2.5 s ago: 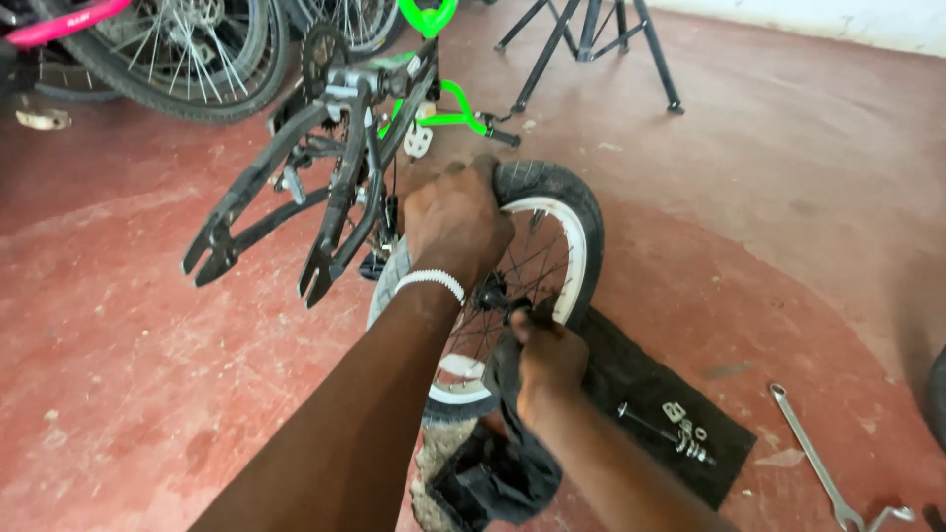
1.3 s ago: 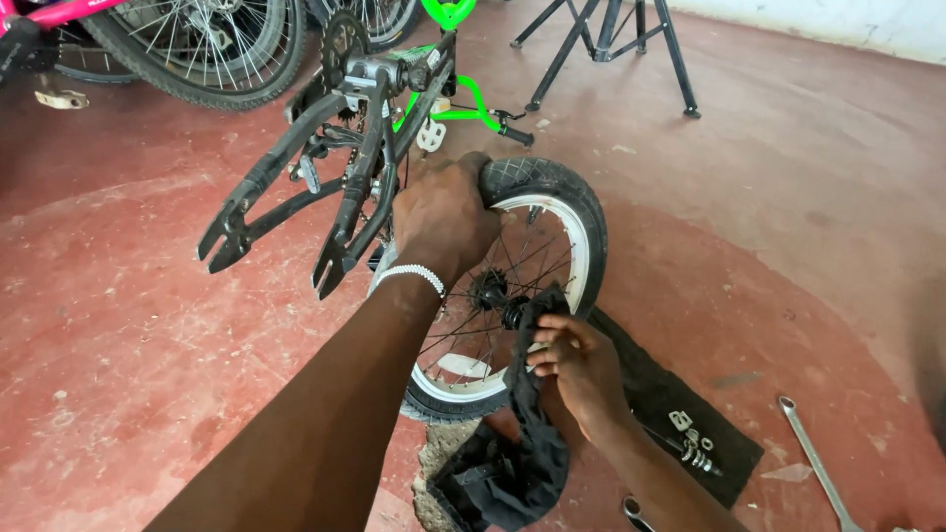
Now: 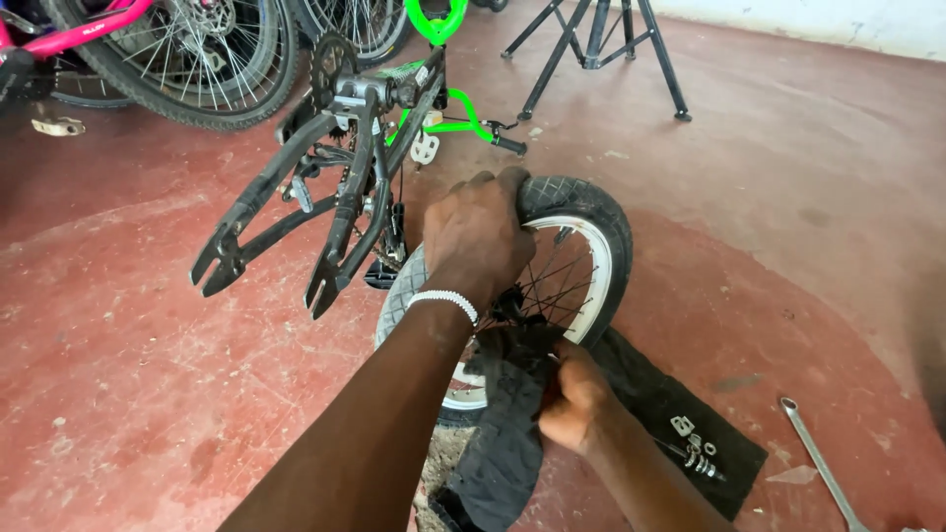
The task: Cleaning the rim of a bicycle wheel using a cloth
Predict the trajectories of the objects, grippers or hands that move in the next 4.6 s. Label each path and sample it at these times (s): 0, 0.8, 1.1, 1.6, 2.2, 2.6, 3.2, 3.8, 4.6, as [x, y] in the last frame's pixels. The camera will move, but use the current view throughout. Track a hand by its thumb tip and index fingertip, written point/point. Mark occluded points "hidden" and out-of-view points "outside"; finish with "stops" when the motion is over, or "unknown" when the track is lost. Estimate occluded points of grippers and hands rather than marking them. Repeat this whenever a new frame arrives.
small bicycle wheel with white rim: [507, 300] [539, 276] [527, 302] [515, 307] stops
black cleaning cloth: [500, 432] [538, 421] [538, 452] [515, 434] [535, 439] [537, 403] [528, 432] [532, 428] [517, 457]
left hand: [508, 228]/[518, 185] [551, 224]/[493, 203] [581, 238]/[508, 220] [531, 255]/[484, 233] [532, 262]/[499, 225] [530, 262]/[506, 223] [534, 255]/[510, 222] [531, 262]/[512, 223] [530, 266]/[510, 215]
right hand: [535, 343]/[519, 344] [565, 323]/[567, 341] [558, 337]/[563, 346] [559, 345]/[544, 358] [599, 344]/[574, 361] [579, 349]/[561, 302] [533, 342]/[542, 308] [521, 357]/[505, 324] [564, 372]/[569, 358]

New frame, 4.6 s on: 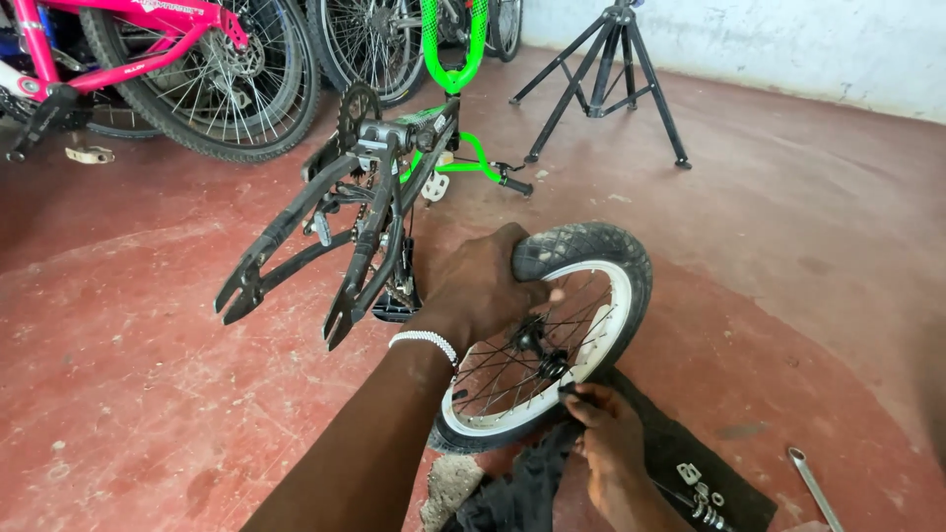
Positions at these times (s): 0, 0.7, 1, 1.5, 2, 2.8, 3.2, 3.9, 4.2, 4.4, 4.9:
small bicycle wheel with white rim: [535, 338] [550, 333] [535, 333] [539, 340] [563, 367] [509, 335] [511, 336] [523, 332] stops
black cleaning cloth: [525, 485] [531, 481] [543, 461] [547, 464] [550, 473] [523, 464] [501, 476] [509, 471] [504, 462] [507, 457] [513, 474]
left hand: [546, 297]/[528, 249] [589, 293]/[555, 243] [552, 289]/[519, 242] [571, 311]/[557, 245] [499, 391]/[500, 346] [589, 292]/[583, 260] [599, 302]/[594, 271] [614, 304]/[602, 270] [608, 294]/[603, 269] [607, 292]/[601, 266] [589, 313]/[598, 245]
right hand: [572, 401]/[577, 388] [573, 409]/[566, 390] [577, 367]/[563, 357] [592, 374]/[594, 366] [600, 372]/[598, 359] [548, 355]/[554, 330] [514, 375]/[513, 332] [537, 379]/[531, 336] [524, 374]/[514, 337] [523, 371]/[511, 335] [533, 360]/[537, 363]

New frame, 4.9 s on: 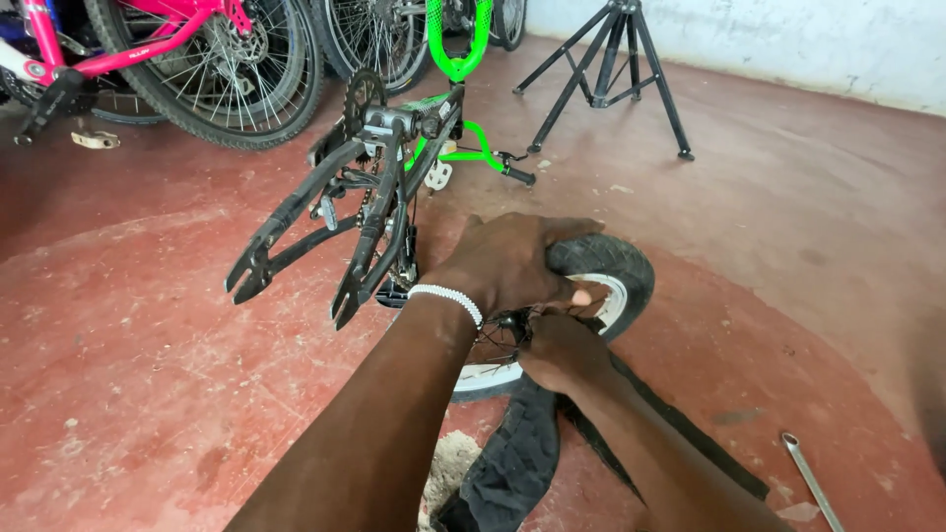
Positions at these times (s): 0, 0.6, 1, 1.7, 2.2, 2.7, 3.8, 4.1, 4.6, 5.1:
small bicycle wheel with white rim: [525, 318] [516, 317] [516, 313] [518, 317] [524, 315] [508, 322] [491, 440] [492, 449] [487, 450] [483, 454]
black cleaning cloth: [510, 458] [522, 446] [522, 444] [561, 441] [544, 449] [576, 431] [632, 452] [603, 437] [567, 451] [523, 438]
left hand: [587, 298]/[596, 231] [574, 276]/[583, 221] [573, 279]/[581, 217] [576, 280]/[587, 221] [583, 277]/[597, 220] [536, 315]/[558, 248] outside/[503, 491] outside/[502, 503] outside/[508, 511] [501, 495]/[453, 415]
right hand: [531, 348]/[535, 351] [538, 348]/[523, 302] [540, 347]/[572, 312] [535, 336]/[525, 327] [543, 344]/[534, 318] [706, 344]/[659, 350] [623, 389]/[665, 395] [586, 352]/[597, 343] [505, 437]/[493, 415] [505, 403]/[502, 386]

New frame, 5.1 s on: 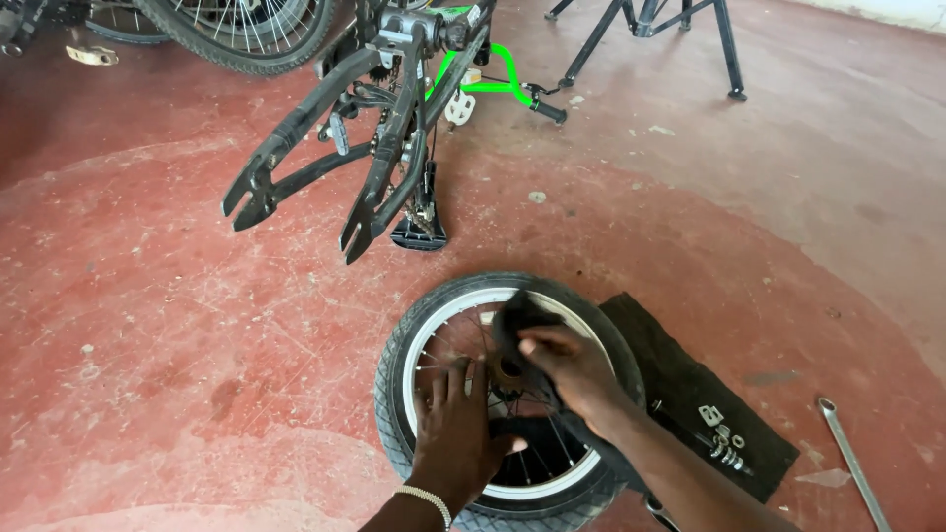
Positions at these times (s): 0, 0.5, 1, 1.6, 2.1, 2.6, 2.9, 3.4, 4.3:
small bicycle wheel with white rim: [508, 400] [512, 392] [515, 397] [513, 395] [516, 396] [513, 397] [516, 395] [514, 394] [530, 336]
black cleaning cloth: [550, 387] [535, 396] [521, 390] [524, 386] [544, 386] [553, 401] [541, 395] [570, 401] [598, 396]
left hand: [525, 442]/[478, 360] [523, 441]/[486, 352] [518, 444]/[485, 362] [514, 444]/[483, 361] [523, 445]/[489, 355] [521, 442]/[486, 356] [513, 444]/[489, 354] [505, 421]/[467, 361] [446, 329]/[430, 319]
right hand: [533, 351]/[530, 333] [518, 330]/[519, 334] [508, 348]/[513, 347] [519, 364]/[518, 343] [532, 349]/[536, 339] [554, 372]/[548, 380] [529, 350]/[529, 346] [583, 369]/[589, 385] [605, 337]/[589, 341]

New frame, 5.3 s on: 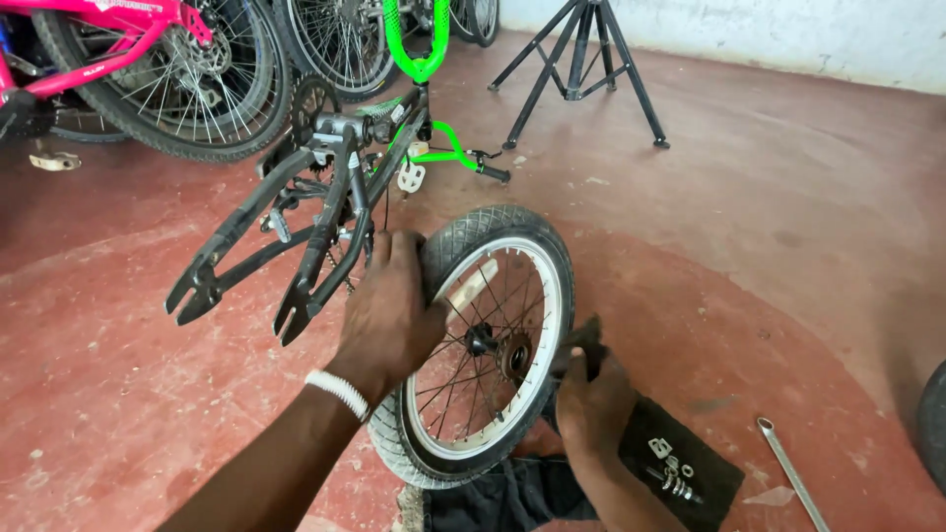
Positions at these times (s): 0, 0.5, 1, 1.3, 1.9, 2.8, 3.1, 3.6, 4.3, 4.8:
small bicycle wheel with white rim: [476, 344] [485, 338] [471, 341] [469, 342] [459, 346] [462, 337] [453, 349] [460, 343] stops
black cleaning cloth: [540, 465] [514, 449] [491, 435] [495, 460] [486, 448] [474, 444] [448, 462] [483, 457] [493, 478] [497, 494]
left hand: [435, 307]/[414, 242] [489, 261]/[448, 240] [464, 265]/[417, 250] [465, 267]/[420, 253] [438, 271]/[399, 253] [451, 270]/[409, 240] [451, 269]/[404, 255] [462, 261]/[409, 246] [445, 276]/[416, 249] [447, 274]/[414, 251]
right hand: [567, 353]/[570, 362] [527, 366]/[515, 360] [515, 365]/[509, 363] [515, 382]/[505, 358] [517, 410]/[515, 365] [516, 392]/[512, 360] [478, 401]/[486, 366] [495, 384]/[508, 383] [514, 409]/[509, 408] [536, 386]/[516, 354]

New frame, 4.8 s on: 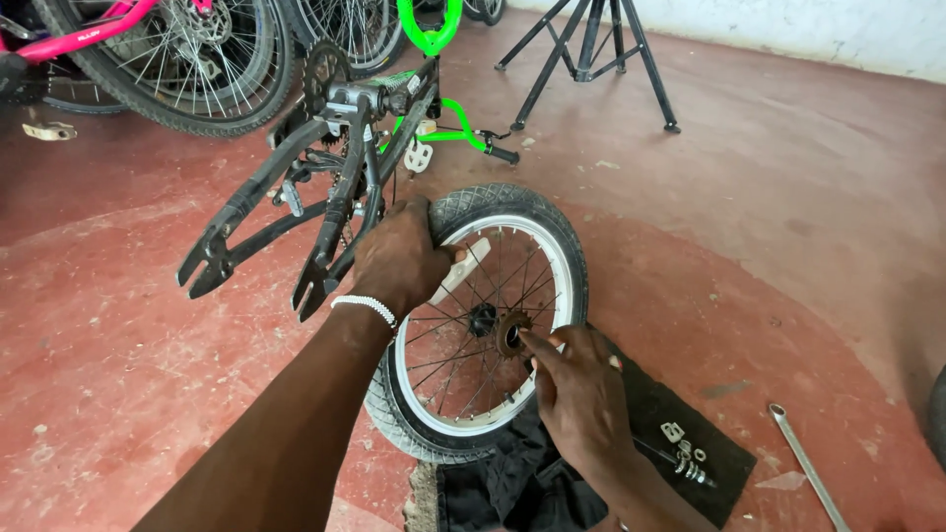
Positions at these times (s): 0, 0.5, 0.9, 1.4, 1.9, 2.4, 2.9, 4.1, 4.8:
black cleaning cloth: [513, 476] [513, 476] [513, 476] [513, 476] [513, 476] [513, 476] [516, 468] [505, 459] [522, 443]
left hand: [459, 254]/[426, 229] [466, 250]/[429, 226] [464, 249]/[430, 226] [476, 243]/[433, 219] [479, 242]/[457, 215] [479, 247]/[460, 219] [473, 246]/[451, 217] [466, 252]/[447, 223] [469, 251]/[434, 225]
right hand: [547, 368]/[528, 335] [514, 366]/[509, 349] [541, 336]/[532, 338] [533, 338]/[550, 344] [534, 333]/[546, 338] [533, 350]/[542, 358] [544, 369]/[542, 381] [525, 393]/[523, 394] [532, 345]/[533, 333]

